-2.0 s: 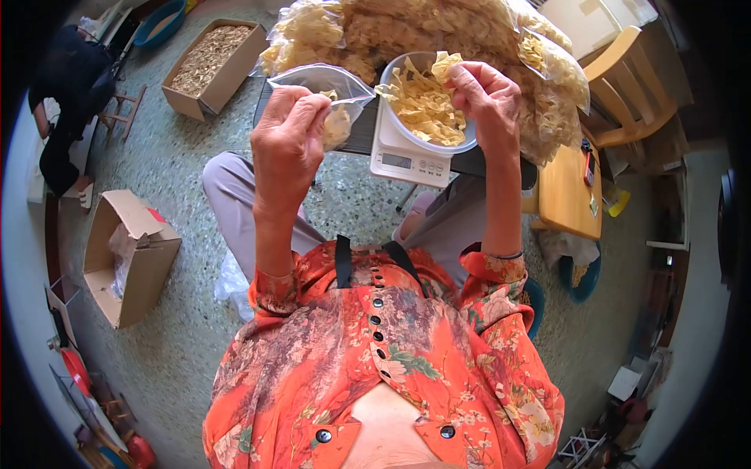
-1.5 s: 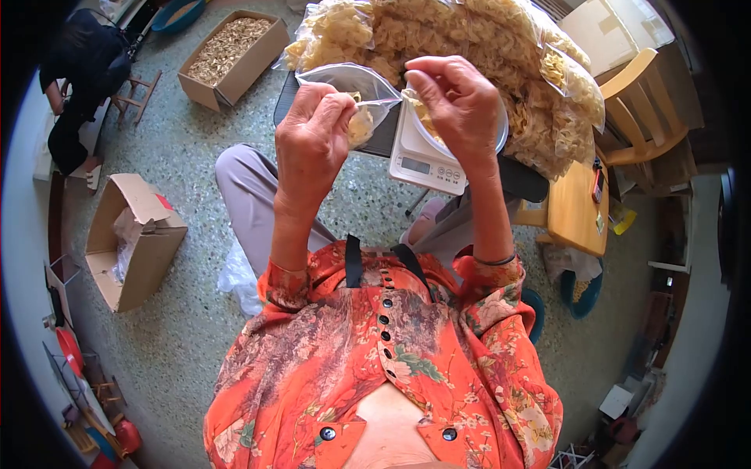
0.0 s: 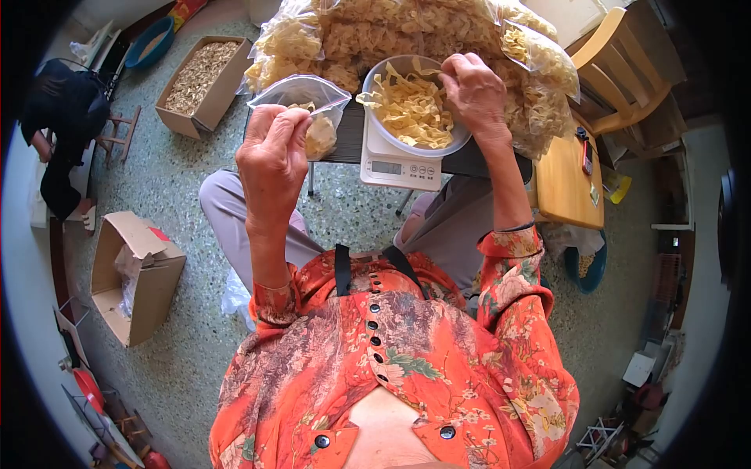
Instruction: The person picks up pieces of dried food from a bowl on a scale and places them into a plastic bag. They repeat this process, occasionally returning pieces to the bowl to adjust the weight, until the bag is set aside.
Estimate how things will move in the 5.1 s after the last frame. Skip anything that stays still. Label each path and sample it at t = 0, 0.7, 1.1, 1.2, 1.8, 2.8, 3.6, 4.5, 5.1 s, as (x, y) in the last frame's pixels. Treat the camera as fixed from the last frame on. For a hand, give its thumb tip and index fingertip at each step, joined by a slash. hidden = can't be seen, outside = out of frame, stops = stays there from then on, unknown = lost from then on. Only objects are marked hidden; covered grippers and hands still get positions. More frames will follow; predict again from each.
clear plastic zip bag: (307, 113) (306, 116) (306, 111) (305, 112) (289, 115) (298, 116) (305, 122) (306, 106) (302, 112)
long wavy dried food strip: (427, 70) (432, 55) (372, 47) (326, 64) (298, 89) hidden hidden hidden hidden
crumpled dried food piece: hidden hidden hidden hidden hidden hidden (430, 93) (443, 65) (308, 103)
left hand: (307, 120)/(305, 112) (303, 126)/(304, 116) (305, 125)/(303, 117) (303, 126)/(302, 119) (295, 126)/(291, 121) (295, 126)/(291, 120) (302, 125)/(299, 115) (310, 115)/(310, 103) (306, 121)/(301, 115)
right hand: (445, 75)/(449, 69) (459, 53)/(464, 44) (399, 53)/(405, 41) (353, 71)/(356, 61) (303, 103)/(318, 102) (342, 66)/(335, 63) (432, 92)/(436, 83) (459, 66)/(453, 63) (323, 88)/(320, 80)

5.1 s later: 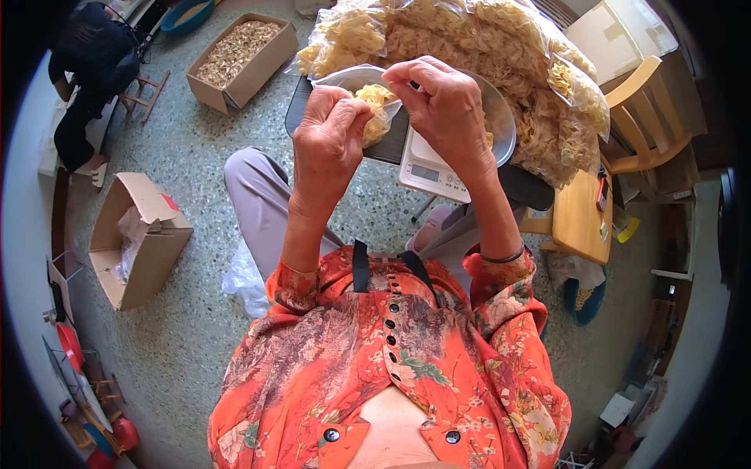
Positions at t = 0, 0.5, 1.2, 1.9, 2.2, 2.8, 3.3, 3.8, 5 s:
small curled dried food strip: hidden hidden hidden (465, 99) (485, 94) (380, 94) hidden hidden hidden
left hand: (368, 113)/(366, 106) (362, 113)/(360, 106) (364, 108)/(359, 102) (367, 112)/(369, 102) (364, 111)/(368, 102) (366, 113)/(365, 107) (361, 112)/(354, 104) (351, 100)/(345, 94) (351, 102)/(349, 88)
right hand: (392, 85)/(389, 76) (369, 143)/(376, 118) (490, 125)/(490, 119) (472, 100)/(472, 100) (498, 95)/(496, 96) (404, 96)/(405, 88) (380, 72)/(383, 64) (396, 49)/(384, 41) (372, 89)/(370, 87)

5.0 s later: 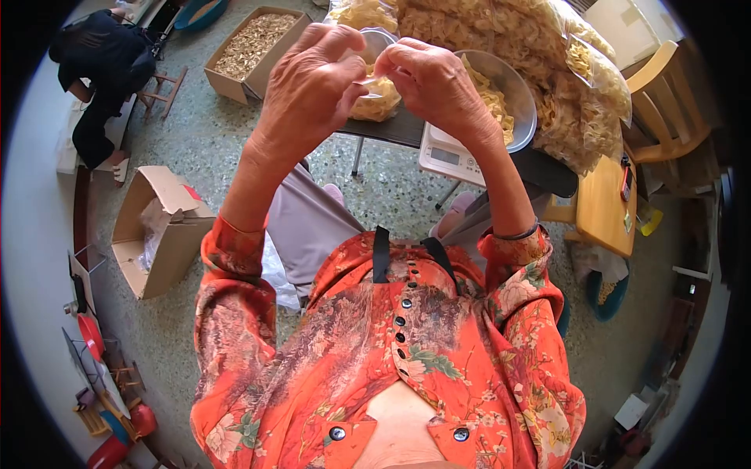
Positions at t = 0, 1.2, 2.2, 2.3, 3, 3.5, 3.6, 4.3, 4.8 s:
clear plastic zip bag: (373, 82) (386, 88) (376, 84) (375, 80) (387, 80) (390, 85) (393, 85) (399, 92) (392, 85)
crumpled dried food piece: hidden hidden hidden hidden hidden hidden hidden (491, 97) (480, 57)
left hand: (364, 83)/(360, 69) (361, 134)/(384, 107) (364, 76)/(361, 68) (363, 75)/(362, 68) (386, 86)/(391, 76) (384, 83)/(388, 72) (386, 84)/(391, 73) (385, 85)/(385, 75) (389, 92)/(388, 82)
right hand: (385, 70)/(382, 68) (404, 102)/(404, 104) (399, 74)/(403, 69) (395, 75)/(398, 70) (396, 82)/(399, 75) (484, 108)/(486, 104) (478, 109)/(480, 104) (496, 96)/(494, 93) (485, 74)/(489, 64)

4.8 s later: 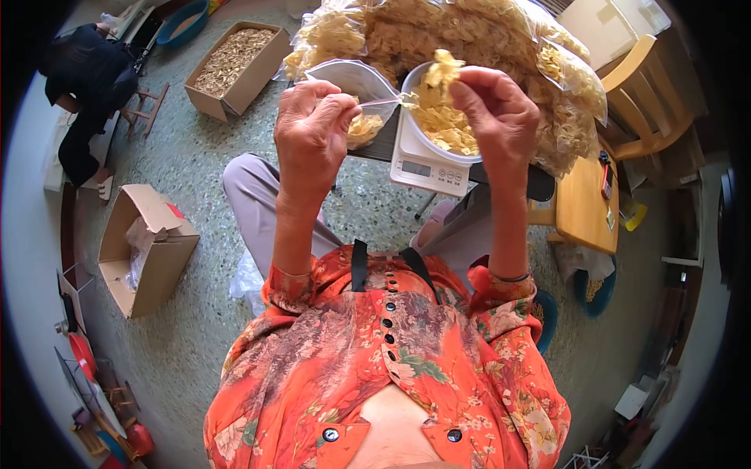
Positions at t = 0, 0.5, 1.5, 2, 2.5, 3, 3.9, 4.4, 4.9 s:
pale dried food strip: (408, 100) (408, 100) (413, 94) (442, 63) (335, 92) (334, 92) hidden hidden hidden
flat dried food piece: hidden hidden hidden hidden hidden (430, 78) (339, 92) hidden hidden
left hand: (354, 110)/(352, 101) (349, 109)/(347, 104) (348, 112)/(347, 105) (355, 114)/(354, 104) (346, 112)/(341, 105) stops
right hand: (448, 86)/(452, 76) (439, 86)/(443, 80) (425, 99)/(426, 94) (442, 69)/(441, 64) (418, 82)/(421, 76) (431, 90)/(439, 90) (383, 83)/(392, 76) (459, 85)/(461, 79) (445, 89)/(449, 84)

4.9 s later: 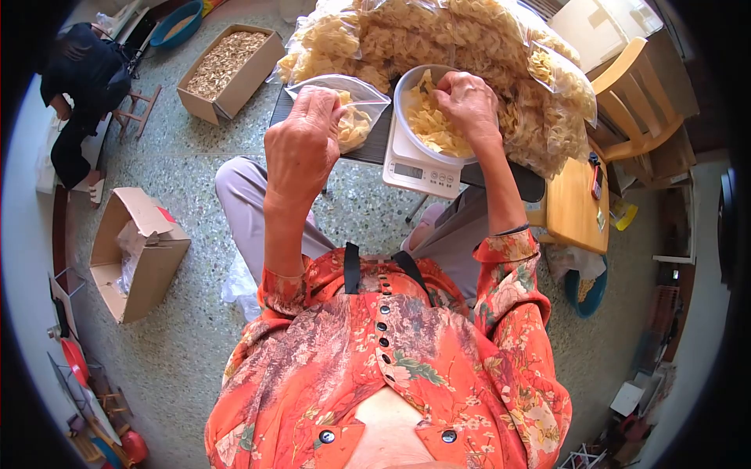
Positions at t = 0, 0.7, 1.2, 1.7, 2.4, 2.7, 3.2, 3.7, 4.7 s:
long thin dried food strip: (429, 84) (445, 82) (470, 76) (347, 90) (352, 105) hidden hidden hidden hidden
looped dried food strip: hidden hidden hidden hidden hidden (453, 106) (454, 100) (349, 81) hidden
right hand: (437, 92)/(441, 87) (461, 80)/(460, 81) (482, 71)/(482, 68) (360, 84)/(366, 75) (447, 82)/(427, 75) (465, 115)/(462, 100) (465, 102)/(465, 95) (369, 84)/(374, 69) (461, 119)/(461, 111)

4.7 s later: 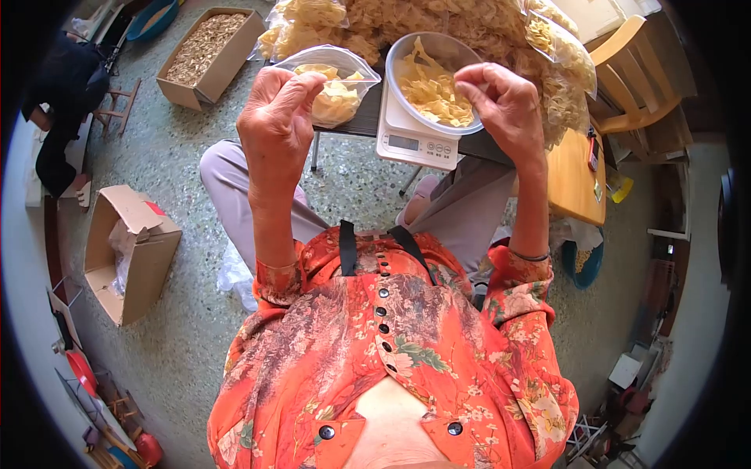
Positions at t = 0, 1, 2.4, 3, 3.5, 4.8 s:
clear plastic zip bag: (331, 87) (331, 87) (345, 80) (349, 80) (350, 77) (327, 81)
large branched dried food piece: hidden hidden (441, 80) (456, 65) (391, 24) (339, 45)
left hand: (317, 90)/(319, 75) (330, 86)/(325, 75) (336, 83)/(338, 73) (338, 82)/(338, 70) (344, 82)/(342, 73) (313, 78)/(325, 55)
right hand: (460, 86)/(459, 78) (468, 75)/(471, 75) (458, 84)/(442, 74) (475, 59)/(476, 52) (420, 25)/(426, 21) (357, 68)/(349, 58)

